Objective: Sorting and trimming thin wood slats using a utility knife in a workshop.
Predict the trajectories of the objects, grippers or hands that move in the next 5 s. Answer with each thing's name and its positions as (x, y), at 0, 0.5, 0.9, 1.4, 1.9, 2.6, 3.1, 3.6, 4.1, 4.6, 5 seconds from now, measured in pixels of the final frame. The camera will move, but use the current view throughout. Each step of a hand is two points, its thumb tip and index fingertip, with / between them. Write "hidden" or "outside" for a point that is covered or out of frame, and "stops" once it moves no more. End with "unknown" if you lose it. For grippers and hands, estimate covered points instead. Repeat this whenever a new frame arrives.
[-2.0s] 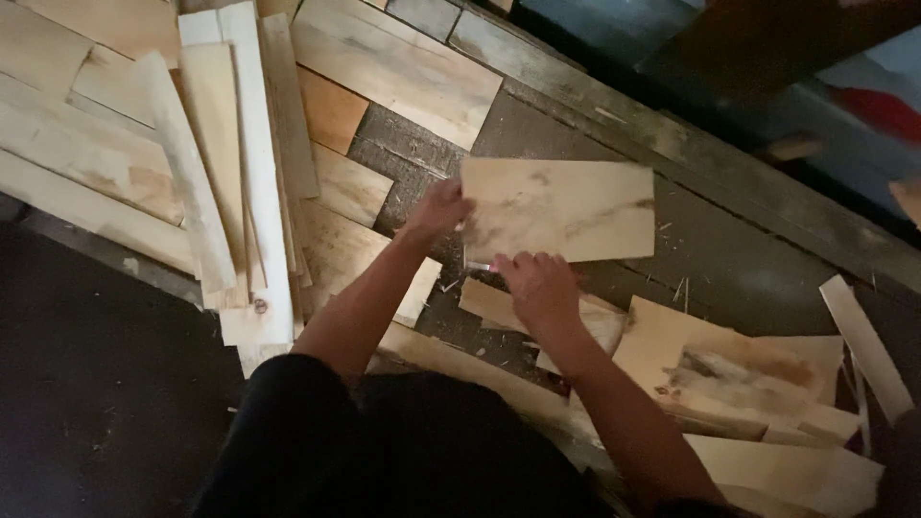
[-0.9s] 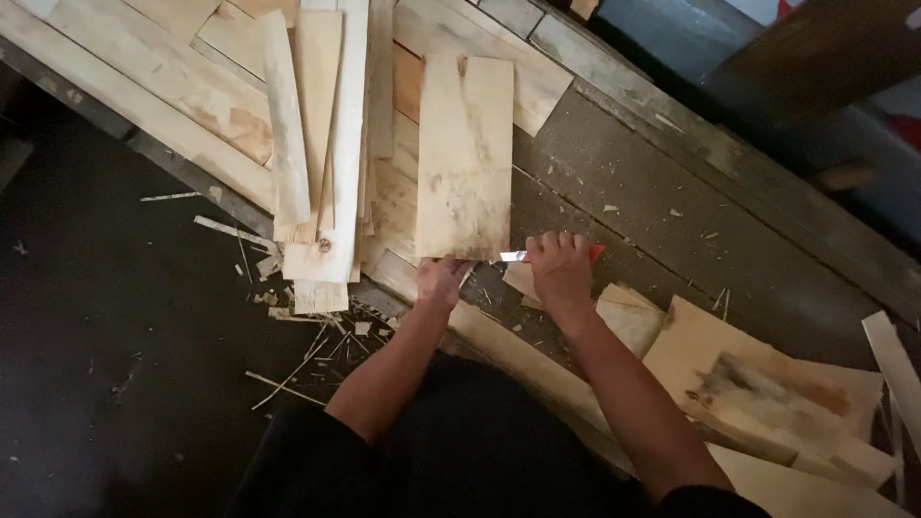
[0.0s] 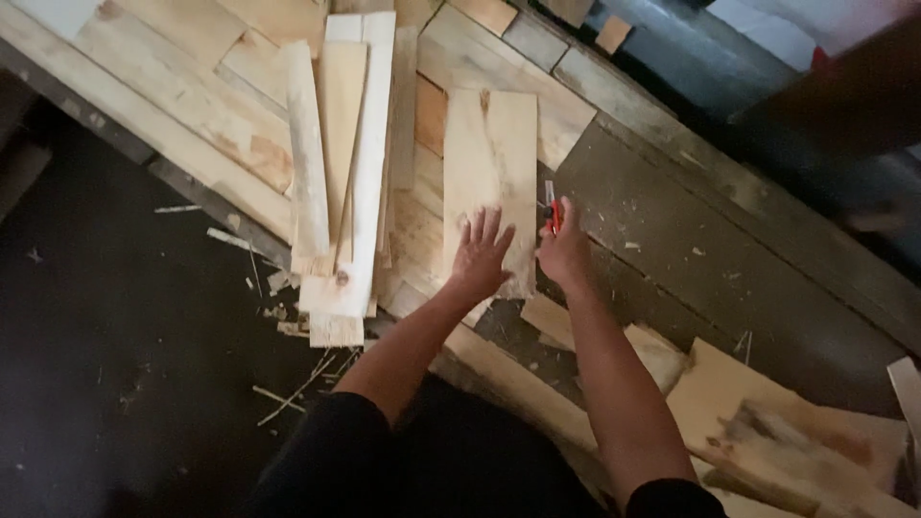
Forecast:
red utility knife: (554, 214) (538, 128) (535, 118) (533, 117) (532, 117) (533, 115) (531, 113) (533, 115) (532, 125) (532, 138) (532, 152)
right hand: (546, 233)/(567, 203) (534, 136)/(543, 111) (534, 132)/(541, 101) (534, 131)/(537, 100) (532, 136)/(537, 101) (532, 136)/(537, 98) (530, 131)/(536, 98) (529, 139)/(535, 101) (530, 147)/(536, 108) (531, 162)/(538, 124) (526, 173)/(538, 133)

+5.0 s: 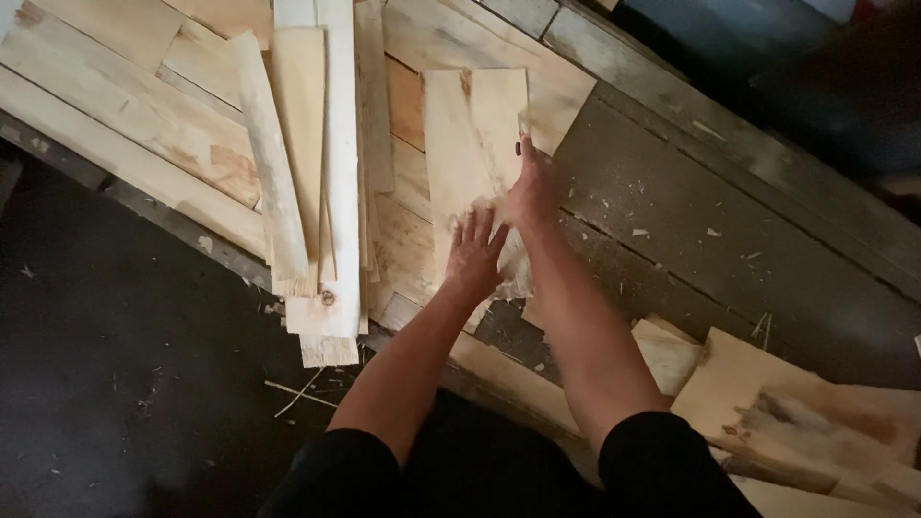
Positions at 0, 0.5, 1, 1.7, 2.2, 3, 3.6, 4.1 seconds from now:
red utility knife: (522, 152) (525, 170) (525, 194) (526, 217) (526, 235) (531, 262) (533, 287) (534, 315)
right hand: (518, 176)/(528, 131) (511, 203)/(531, 157) (515, 219)/(529, 176) (523, 235)/(533, 201) (514, 268)/(531, 221) (520, 287)/(535, 246) (529, 316)/(538, 272) (531, 348)/(540, 303)

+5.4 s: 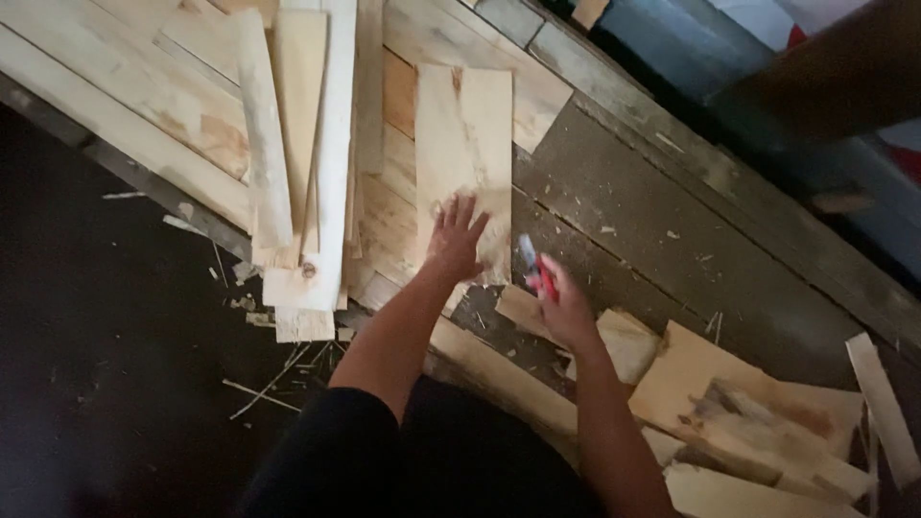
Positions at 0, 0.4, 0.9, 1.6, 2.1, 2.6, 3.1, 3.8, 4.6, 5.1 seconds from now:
red utility knife: (543, 273) (509, 118) (510, 107) (510, 105) (510, 138) (512, 178) (512, 211) (512, 239) (511, 279) (512, 313)
right hand: (539, 288)/(541, 259) (510, 136)/(514, 98) (512, 123)/(515, 88) (511, 125)/(511, 96) (509, 154)/(511, 124) (509, 196)/(515, 163) (513, 227)/(517, 193) (496, 263)/(517, 222) (509, 302)/(518, 263) (513, 333)/(518, 297)

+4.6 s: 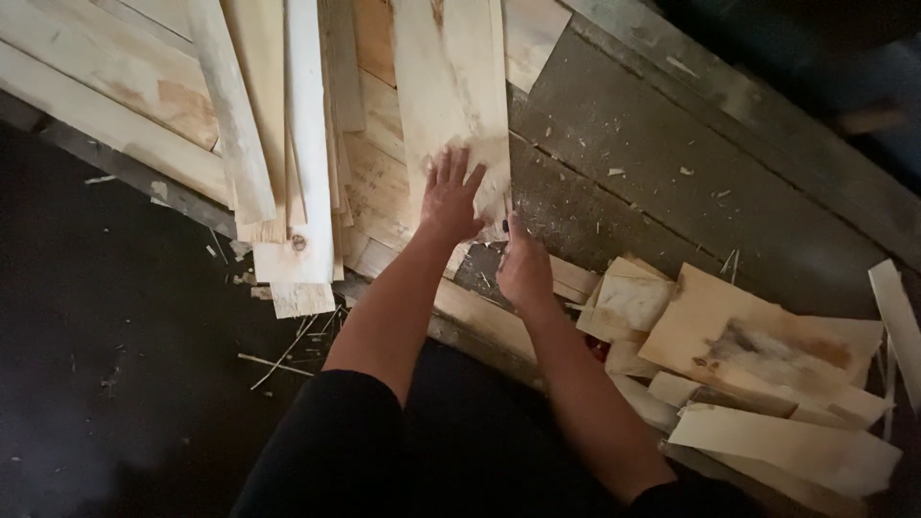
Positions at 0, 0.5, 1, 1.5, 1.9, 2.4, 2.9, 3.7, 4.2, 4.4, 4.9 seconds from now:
red utility knife: (509, 230) (512, 266) (519, 274) (504, 162) (502, 166) (506, 214) (511, 261) (524, 250) (515, 226) stops
right hand: (508, 255)/(515, 212) (516, 286)/(517, 249) (518, 296)/(518, 262) (503, 178)/(512, 143) (493, 196)/(508, 146) (506, 237)/(509, 197) (516, 291)/(516, 247) (525, 265)/(525, 234) (515, 245)/(527, 207) (511, 243)/(518, 204) (506, 243)/(516, 208)

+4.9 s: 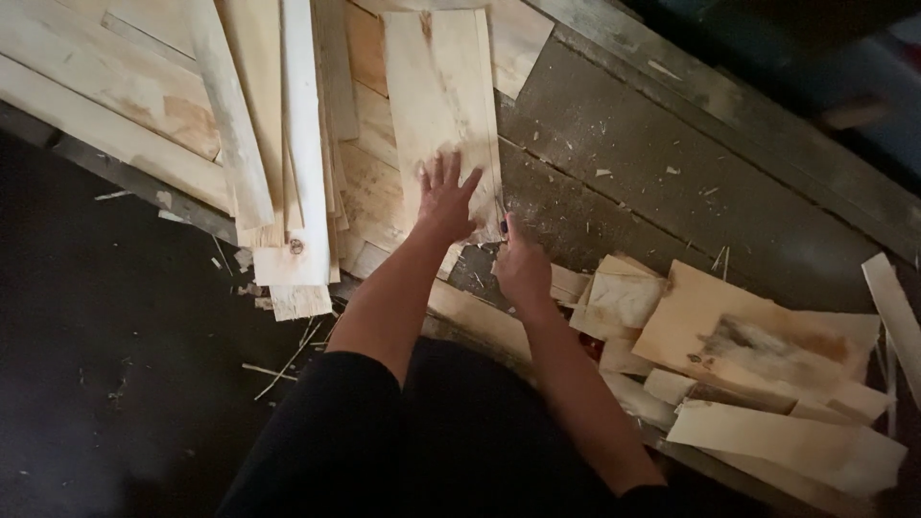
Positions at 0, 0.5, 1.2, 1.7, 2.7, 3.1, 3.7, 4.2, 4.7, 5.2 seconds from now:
red utility knife: (507, 230) (505, 241) (504, 252) (507, 261) (502, 221) (500, 221) (501, 237) (504, 251) (523, 266) (570, 234)
left hand: (476, 228)/(480, 166) (479, 226)/(490, 170) (473, 225)/(492, 166) (475, 223)/(492, 166) (476, 222)/(490, 166) (475, 225)/(490, 166) (476, 226)/(491, 165) (475, 225)/(491, 167) (474, 220)/(489, 162) (413, 204)/(389, 188)
right hand: (503, 246)/(511, 211) (501, 257)/(507, 221) (505, 276)/(508, 240) (511, 283)/(512, 248) (504, 236)/(509, 199) (501, 245)/(508, 202) (495, 251)/(505, 219) (509, 275)/(509, 234) (525, 286)/(525, 255) (557, 252)/(572, 224)

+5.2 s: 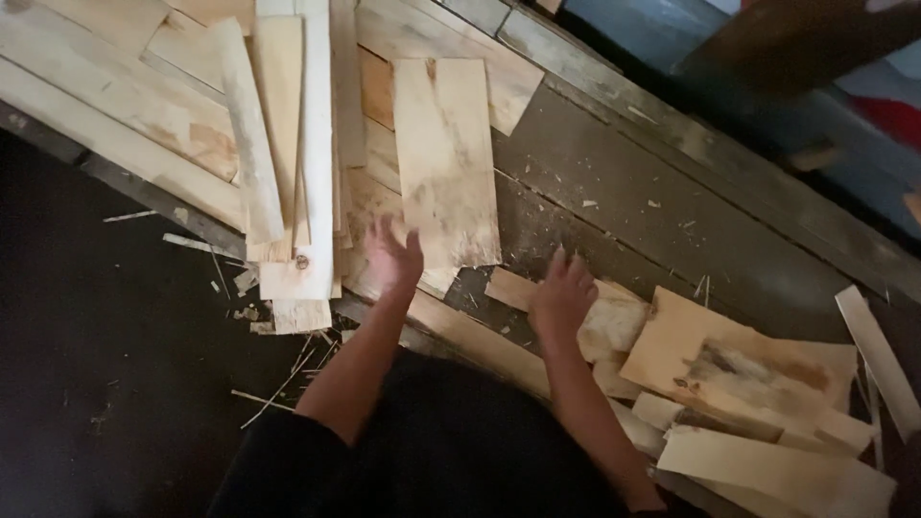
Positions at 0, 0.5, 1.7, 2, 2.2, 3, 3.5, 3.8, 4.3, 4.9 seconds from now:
wide pale wood slat with dark stains: (446, 161) (447, 164) (419, 124) (414, 136) (481, 152) (620, 179) (626, 153) (621, 152) (624, 148) (637, 156)
red utility knife: (560, 263) (557, 287) stops
long thin wood strip: hidden hidden (605, 263) (573, 349) (548, 360) stops
left hand: (414, 230)/(392, 215) (419, 244)/(398, 239) (403, 242)/(398, 242) (445, 249)/(445, 227) (516, 263)/(528, 252) (478, 140)/(482, 144) (480, 142)/(513, 127) (487, 137)/(515, 132) (491, 134)/(508, 129) (498, 114)/(509, 105)
right hand: (547, 278)/(560, 251) (497, 252)/(500, 246) (629, 373)/(633, 369) (665, 403)/(662, 394) (641, 343)/(643, 328) (690, 245)/(709, 235) (691, 197)/(700, 200) (695, 192)/(708, 198) (703, 196)/(715, 202) (712, 219)/(710, 220)

